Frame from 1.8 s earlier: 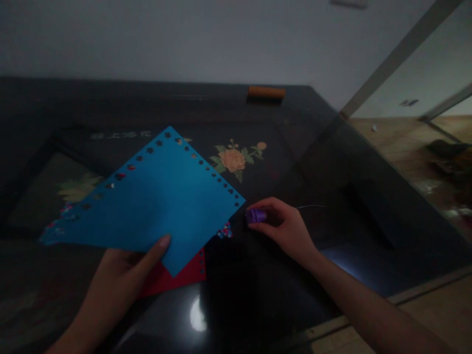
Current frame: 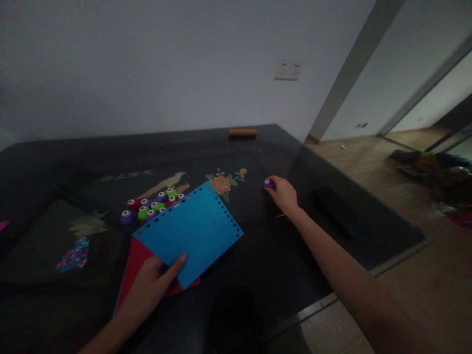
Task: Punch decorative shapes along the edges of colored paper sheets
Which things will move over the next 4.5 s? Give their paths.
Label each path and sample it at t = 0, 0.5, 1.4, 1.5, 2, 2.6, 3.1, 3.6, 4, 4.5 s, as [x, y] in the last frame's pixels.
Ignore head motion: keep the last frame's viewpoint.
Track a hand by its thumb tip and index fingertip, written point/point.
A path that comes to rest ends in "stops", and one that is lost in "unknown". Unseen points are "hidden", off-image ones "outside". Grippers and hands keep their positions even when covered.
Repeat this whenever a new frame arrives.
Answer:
blue paper sheet with punched edges: [190, 232] [192, 233] [192, 225] [191, 225] [198, 230] [203, 229] [218, 221] [279, 220] [277, 221] [275, 224]
left hand: [189, 254]/[185, 266] [189, 253]/[181, 269] [182, 249]/[179, 261] [183, 249]/[180, 261] [186, 249]/[182, 262] [178, 244]/[177, 254] [177, 244]/[171, 237] [255, 265]/[266, 254] [265, 268]/[271, 247] [268, 270]/[272, 248]
right hand: [268, 188]/[266, 181] [269, 185]/[269, 179] [261, 188]/[260, 187] [249, 198]/[248, 200] [231, 226]/[233, 226] [231, 225]/[234, 222] [244, 220]/[248, 217] [296, 217]/[294, 211] [296, 219]/[291, 211] [294, 216]/[291, 207]

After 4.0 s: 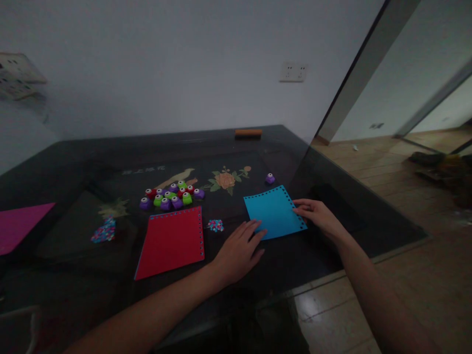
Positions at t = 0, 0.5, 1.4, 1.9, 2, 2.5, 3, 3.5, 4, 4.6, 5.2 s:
right hand: [292, 210]/[289, 204] [291, 209]/[290, 201] [290, 211]/[288, 202] [291, 211]/[288, 202] [291, 210]/[288, 201] [291, 210]/[288, 202] [293, 205]/[292, 201] [273, 201]/[271, 198] [205, 210]/[204, 207] [195, 226]/[194, 207] [195, 226]/[196, 206]

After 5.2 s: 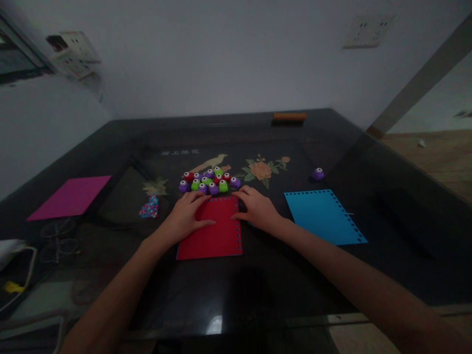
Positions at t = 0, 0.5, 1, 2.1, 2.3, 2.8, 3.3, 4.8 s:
red paper sheet with punched edges: [212, 226] [212, 226] [212, 227] [217, 217] [244, 207] [248, 201] [249, 199] [271, 178]
left hand: [214, 221]/[211, 197] [214, 221]/[211, 199] [215, 221]/[211, 201] [200, 193]/[202, 190] [221, 210]/[222, 214] [229, 212]/[222, 224] [227, 211]/[222, 221] [183, 186]/[180, 182]
right hand: [232, 217]/[232, 196] [232, 217]/[232, 197] [233, 217]/[239, 208] [238, 211]/[239, 212] [258, 206]/[262, 207] [263, 218]/[266, 221] [263, 219]/[264, 218] [275, 202]/[274, 196]

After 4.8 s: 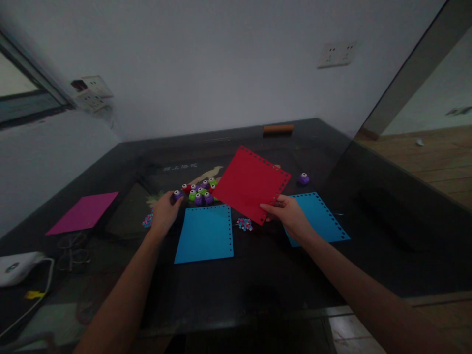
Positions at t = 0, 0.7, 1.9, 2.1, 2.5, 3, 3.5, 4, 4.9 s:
red paper sheet with punched edges: [251, 184] [253, 180] [250, 187] [250, 189] [245, 190] [247, 205] [248, 199] stops
purple craft punch: [177, 197] [226, 210] [240, 224] stops
left hand: [182, 197]/[179, 193] [227, 210]/[228, 203] [243, 227]/[243, 218] [243, 227]/[241, 218] [244, 226]/[245, 214] [244, 225]/[245, 217] stops
right hand: [259, 205]/[259, 200] [259, 204]/[259, 199] [254, 207]/[257, 201] [252, 209]/[255, 202] [249, 212]/[251, 207] [247, 212]/[250, 212] [246, 213]/[247, 211] [246, 213]/[247, 213] [245, 213]/[248, 216]

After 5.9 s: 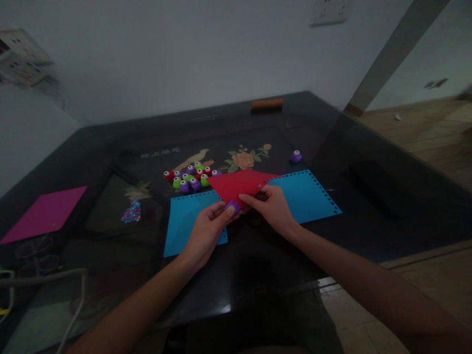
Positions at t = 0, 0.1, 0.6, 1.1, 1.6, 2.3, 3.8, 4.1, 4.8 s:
red paper sheet with punched edges: [242, 183] [242, 183] [242, 183] [243, 182] [243, 182] [242, 183] [250, 179] [255, 176] [257, 175]
right hand: [238, 196]/[240, 198] [238, 196]/[240, 198] [239, 196]/[240, 198] [238, 197]/[240, 201] [238, 198]/[240, 200] [237, 198]/[238, 202] [246, 189]/[248, 189] [250, 184]/[252, 187] [251, 183]/[253, 186]

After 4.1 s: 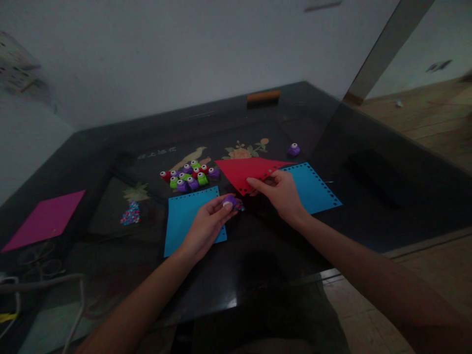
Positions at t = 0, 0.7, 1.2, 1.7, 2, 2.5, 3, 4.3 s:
red paper sheet with punched edges: [251, 171] [253, 171] [254, 170] [254, 169] [253, 169] [246, 165] [302, 163] [313, 186]
purple craft punch: [230, 203] [225, 201] [233, 208] [231, 207] [226, 204] [220, 197] [215, 194] hidden
left hand: [233, 202]/[235, 195] [231, 199]/[236, 191] [235, 213]/[242, 197] [233, 212]/[240, 196] [229, 202]/[234, 196] [226, 200]/[229, 191] [226, 199]/[224, 189] unknown
right hand: [246, 180]/[249, 182] [247, 179]/[249, 181] [248, 179]/[249, 180] [248, 179]/[249, 181] [249, 179]/[252, 176] [255, 173]/[259, 173] [340, 175]/[331, 171] [344, 188]/[340, 183]

